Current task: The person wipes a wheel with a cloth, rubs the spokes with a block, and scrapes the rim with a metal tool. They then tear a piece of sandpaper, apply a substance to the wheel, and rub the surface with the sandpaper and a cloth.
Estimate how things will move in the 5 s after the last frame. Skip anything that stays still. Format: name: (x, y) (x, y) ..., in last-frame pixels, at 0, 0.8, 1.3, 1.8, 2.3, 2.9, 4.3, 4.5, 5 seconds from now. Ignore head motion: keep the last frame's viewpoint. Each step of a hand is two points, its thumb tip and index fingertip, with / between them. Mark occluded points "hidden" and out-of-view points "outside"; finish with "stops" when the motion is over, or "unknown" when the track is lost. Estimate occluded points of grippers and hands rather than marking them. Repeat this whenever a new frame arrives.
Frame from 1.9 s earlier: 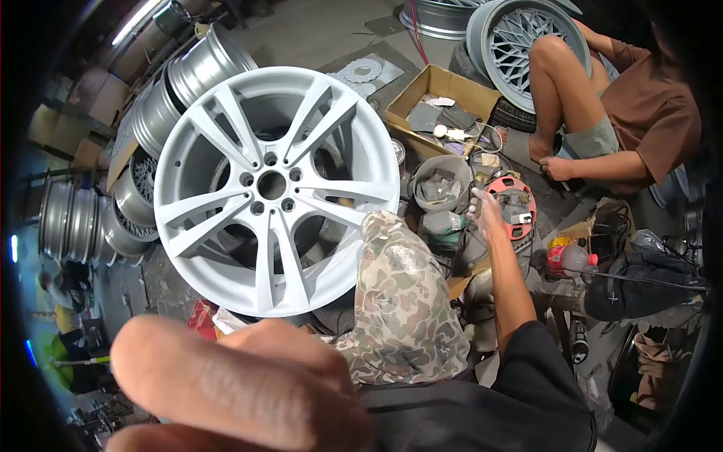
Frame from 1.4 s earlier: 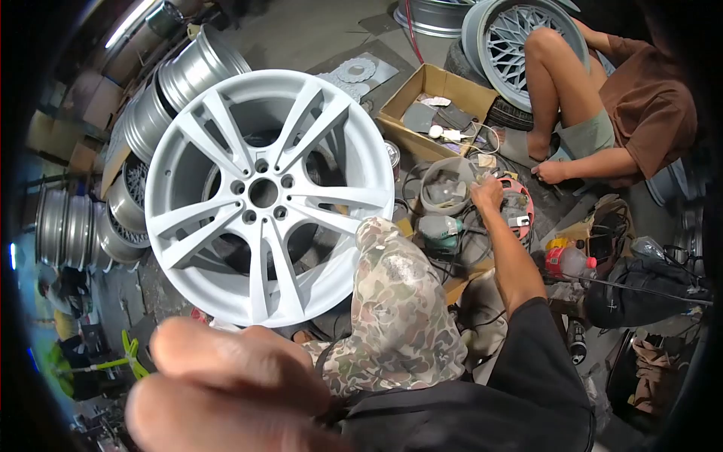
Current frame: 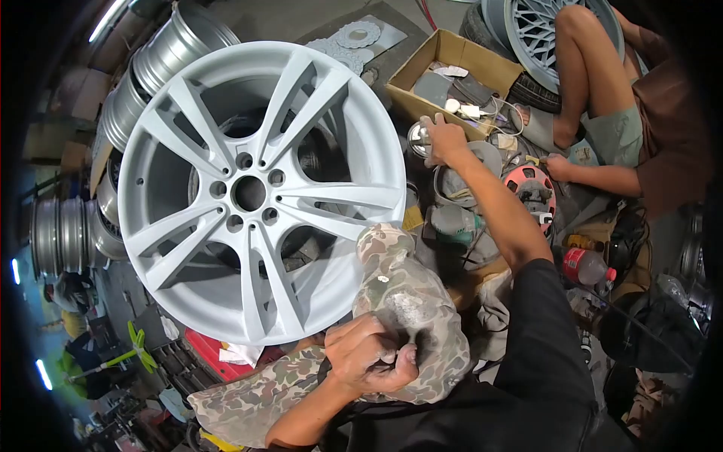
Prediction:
round metal can lid: (420, 138) (419, 144) (408, 155) hidden hidden (410, 224) stops
small metal putty knife: hidden hidden hidden hidden hidden hidden (483, 260) (483, 265) (486, 322)
left hand: (412, 340)/(387, 353) (417, 362)/(389, 377) (399, 338)/(387, 349) (389, 314)/(381, 312) (383, 294)/(376, 290) (379, 325)/(377, 315) (425, 266)/(414, 262) (418, 267)/(410, 268) (419, 325)/(416, 310)
right hand: (432, 162)/(428, 124) (432, 143)/(431, 115) (421, 173)/(438, 129) (423, 253)/(417, 219) (414, 252)/(411, 234) (451, 187)/(466, 175) (447, 268)/(456, 261) (454, 263)/(458, 247) (420, 334)/(416, 312)

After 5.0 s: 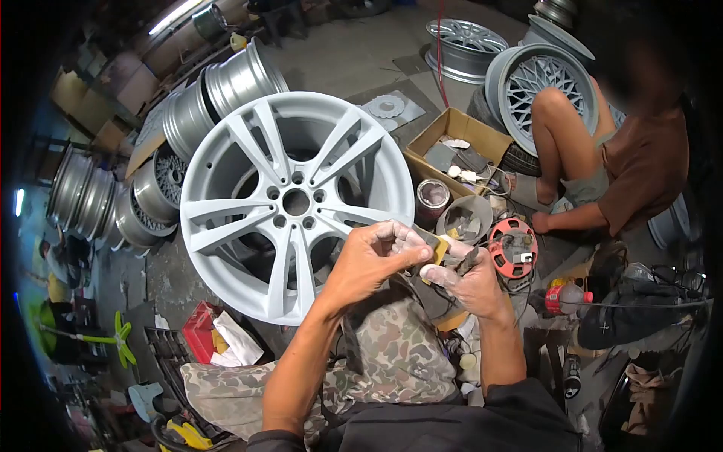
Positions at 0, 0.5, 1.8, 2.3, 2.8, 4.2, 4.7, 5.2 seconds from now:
yellow sandpaper piece with printed letters: (428, 244) (374, 307) (326, 292) (308, 303) (310, 255) (401, 204) (415, 198) (406, 203)
small metal putty knife: (467, 262) (415, 304) (456, 194) (454, 189) (452, 184) (428, 228) (446, 256) (454, 262)
small yellow sandpaper scrap: (445, 244) (399, 298) (455, 225) stops
left hand: (424, 251)/(422, 249) (389, 286)/(377, 280) (322, 291)/(319, 287) (296, 301)/(295, 299) (299, 260)/(298, 258) (386, 210)/(390, 209) (398, 200)/(402, 200) (387, 205)/(391, 203)
right hand: (423, 269)/(421, 257) (397, 297)/(394, 277) (456, 198)/(458, 193) (432, 190)/(434, 193) (456, 181)/(458, 188) (439, 250)/(440, 230) (459, 262)/(454, 257) (454, 269)/(453, 263)

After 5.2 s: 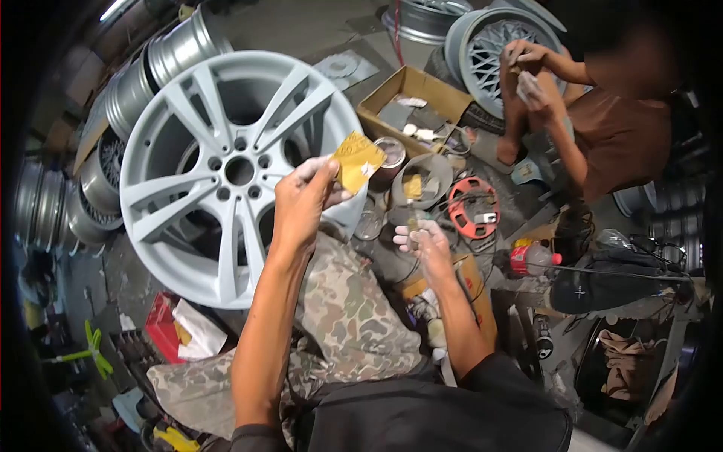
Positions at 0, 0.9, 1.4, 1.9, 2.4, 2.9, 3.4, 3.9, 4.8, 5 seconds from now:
round metal can lid: (368, 223) (369, 220) (408, 196) (381, 146) (427, 126) stops
yellow sandpaper piece with printed letters: (357, 162) (346, 157) (347, 155) (339, 152) (340, 154) (369, 168) (395, 220) (403, 220) (409, 206) (407, 209)
left hand: (335, 165)/(340, 163) (326, 157)/(331, 156) (327, 155)/(333, 153) (316, 153)/(325, 151) (321, 153)/(326, 152) (341, 167)/(346, 163) (374, 211)/(382, 205) (387, 210)/(394, 207) (376, 222)/(393, 197) (375, 224)/(393, 204)
right hand: (414, 232)/(412, 226) (366, 229)/(373, 209) (390, 213)/(418, 184) (380, 158)/(395, 138) (350, 229)/(354, 226) (357, 246)/(365, 238) (419, 212)/(421, 197) (404, 210)/(402, 197) (433, 197)/(437, 181) (426, 200)/(432, 185)

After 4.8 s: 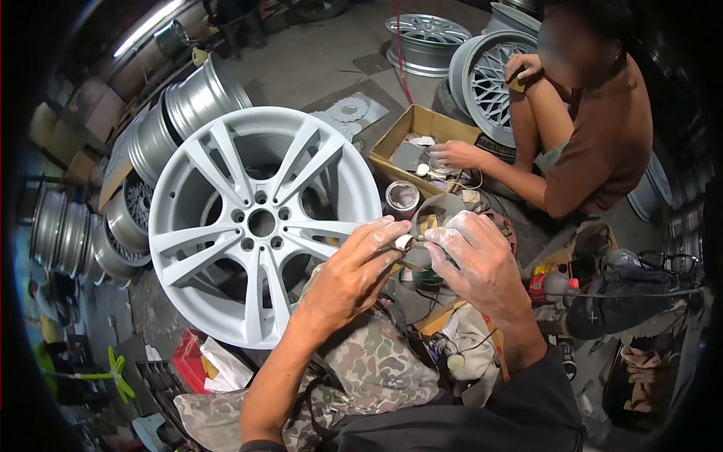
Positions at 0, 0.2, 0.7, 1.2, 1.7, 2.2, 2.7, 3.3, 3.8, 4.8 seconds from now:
yellow sandpaper piece with printed letters: (413, 259) (412, 261) (408, 267) (390, 260) (241, 264) (171, 271) (165, 297) (227, 316) (235, 312) (235, 313)
small metal putty knife: hidden hidden hidden hidden hidden hidden (287, 282) (267, 318) (252, 322) (261, 326)
small white hardener tube: (404, 242) (405, 244) (394, 240) (424, 246) hidden hidden hidden hidden hidden hidden
left hand: (385, 274)/(398, 252) (384, 276)/(399, 259) (384, 270)/(397, 250) (367, 259)/(374, 246) (220, 265)/(226, 256) (154, 272)/(159, 265) (153, 302)/(156, 295) (217, 318)/(219, 315) (221, 315)/(224, 304) (224, 315)/(228, 305)
right hand: (435, 249)/(436, 236) (428, 253)/(432, 239) (432, 245)/(434, 234) (426, 253)/(427, 244) (406, 289)/(414, 287) (448, 207)/(438, 212) (294, 291)/(293, 285) (271, 324)/(259, 313) (269, 328)/(254, 316) (269, 326)/(260, 319)

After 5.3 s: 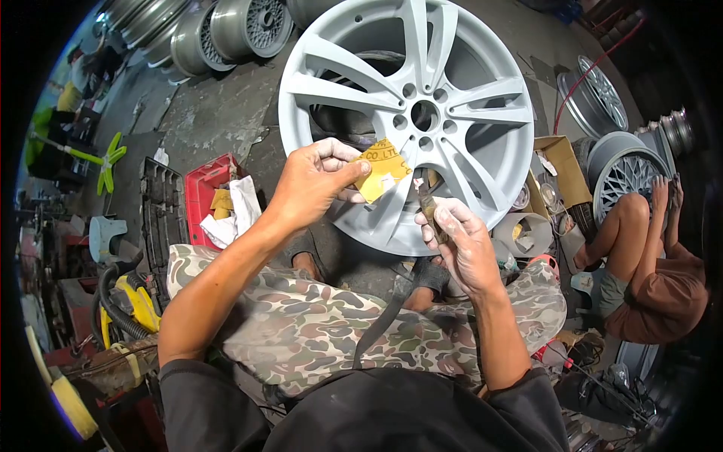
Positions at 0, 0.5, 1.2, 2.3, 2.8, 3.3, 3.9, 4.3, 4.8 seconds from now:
yellow sandpaper piece with printed letters: (381, 171) (389, 172) (385, 170) (397, 179) (395, 168) (393, 173) (395, 172) (396, 175) (391, 166)
small metal putty knife: (428, 206) (412, 213) (414, 207) (406, 214) (414, 208) (411, 212) (415, 210) (404, 219) (414, 209)
left hand: (366, 165)/(363, 161) (373, 169)/(371, 168) (371, 165)/(368, 159) (383, 173)/(379, 169) (377, 164)/(374, 161) (377, 165)/(372, 161) (381, 170)/(376, 164) (383, 171)/(378, 165) (372, 162)/(369, 160)
right hand: (439, 211)/(422, 206) (414, 229)/(418, 201) (419, 224)/(420, 196) (417, 221)/(406, 209) (416, 226)/(420, 200) (416, 229)/(417, 203) (420, 224)/(418, 202) (412, 229)/(401, 216) (419, 228)/(421, 202)

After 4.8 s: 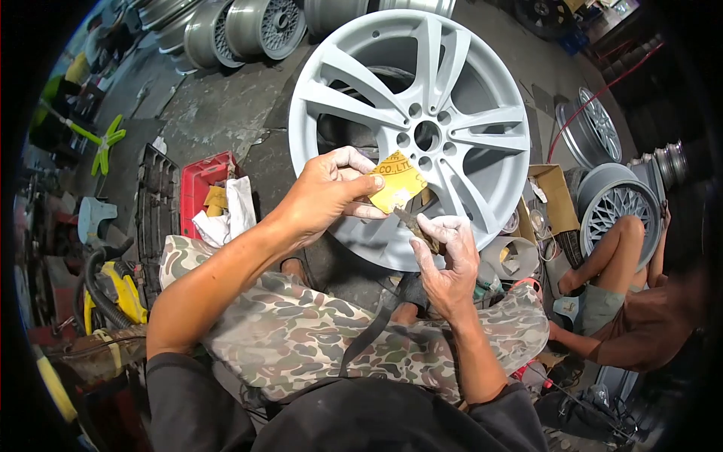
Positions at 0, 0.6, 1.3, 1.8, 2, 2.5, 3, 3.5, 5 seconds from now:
yellow sandpaper piece with printed letters: (396, 182) (395, 183) (406, 192) (403, 187) (399, 183) (399, 185) (404, 193) (405, 188) (297, 86)
small metal putty knife: (413, 225) (421, 228) (411, 223) (419, 226) (416, 226) (421, 230) (416, 223) (418, 223) (374, 256)
left hand: (379, 177)/(376, 174) (381, 178)/(378, 174) (390, 189)/(387, 184) (389, 184)/(383, 180) (383, 178)/(377, 174) (383, 178)/(380, 174) (389, 186)/(386, 182) (388, 183)/(384, 179) (278, 80)/(276, 77)
right hand: (416, 243)/(422, 219) (417, 241)/(421, 215) (420, 235)/(411, 222) (420, 241)/(424, 219) (417, 243)/(424, 221) (416, 241)/(422, 217) (421, 236)/(417, 220) (418, 239)/(426, 219) (379, 265)/(379, 245)

